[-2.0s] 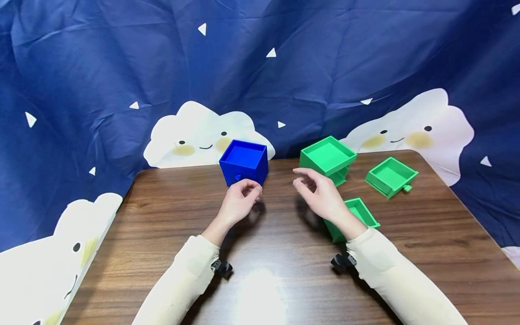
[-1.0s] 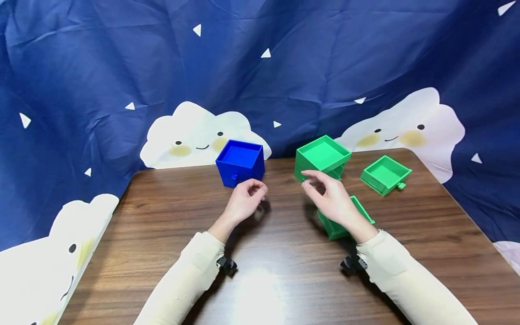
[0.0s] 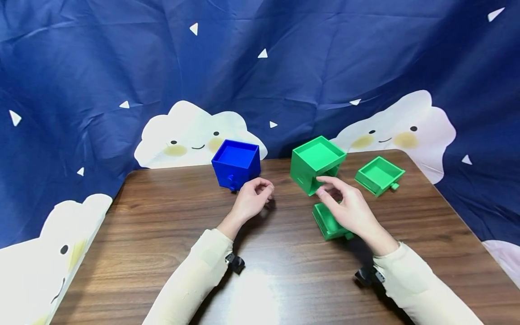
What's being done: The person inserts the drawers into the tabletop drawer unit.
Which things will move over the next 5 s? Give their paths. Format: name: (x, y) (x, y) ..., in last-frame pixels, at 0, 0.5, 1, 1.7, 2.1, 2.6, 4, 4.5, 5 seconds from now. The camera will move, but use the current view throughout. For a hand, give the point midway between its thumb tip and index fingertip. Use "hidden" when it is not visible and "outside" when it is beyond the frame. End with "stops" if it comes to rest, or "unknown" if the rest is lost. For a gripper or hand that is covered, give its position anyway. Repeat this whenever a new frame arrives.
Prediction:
green plastic drawer with knob: (333, 221) (333, 221) (333, 221) (333, 221) (333, 221) (333, 221) (342, 216) stops
left hand: (279, 187) (284, 182) (293, 177) (299, 168) (304, 161) (311, 157) stops
right hand: (323, 185) (330, 189) (338, 195) (347, 204) (352, 209) (356, 216) (354, 238) (351, 239) (355, 235)

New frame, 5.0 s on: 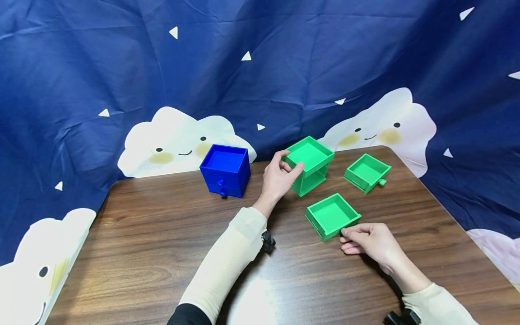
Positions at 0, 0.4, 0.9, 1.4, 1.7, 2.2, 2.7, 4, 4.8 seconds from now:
green plastic drawer with knob: (333, 216) (334, 216) (333, 209) (332, 202) (331, 198) (326, 191) (323, 190) (323, 189) (318, 184)
right hand: (347, 233) (348, 232) (348, 224) (349, 215) (347, 211) (344, 204) (342, 202) (341, 200) (332, 193)

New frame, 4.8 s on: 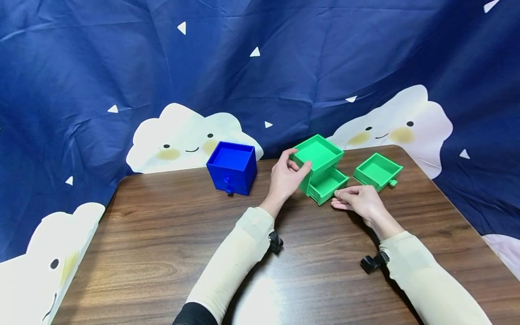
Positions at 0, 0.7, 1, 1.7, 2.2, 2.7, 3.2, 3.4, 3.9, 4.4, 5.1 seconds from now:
right hand: (340, 194) (334, 187) (332, 185) (333, 185) (350, 189) (366, 190) (380, 192) (385, 191) (393, 187) (402, 185) (398, 181)

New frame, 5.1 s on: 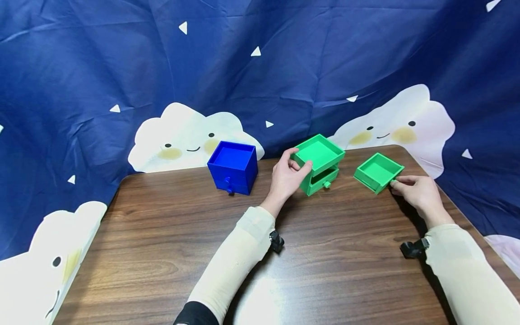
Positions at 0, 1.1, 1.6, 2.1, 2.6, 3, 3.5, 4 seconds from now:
green plastic drawer with knob: (379, 172) (380, 175) (383, 175) (382, 177) (372, 180) (362, 182) (355, 183) (347, 183)
right hand: (399, 181) (394, 186) (398, 188) (397, 190) (388, 193) (381, 195) (373, 195) (366, 195)

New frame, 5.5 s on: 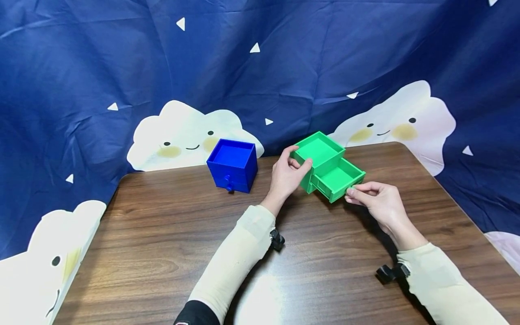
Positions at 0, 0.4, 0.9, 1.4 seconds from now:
green plastic drawer with knob: (338, 179) (336, 178) (331, 174) (326, 170)
right hand: (354, 190) (352, 188) (344, 182) (338, 177)

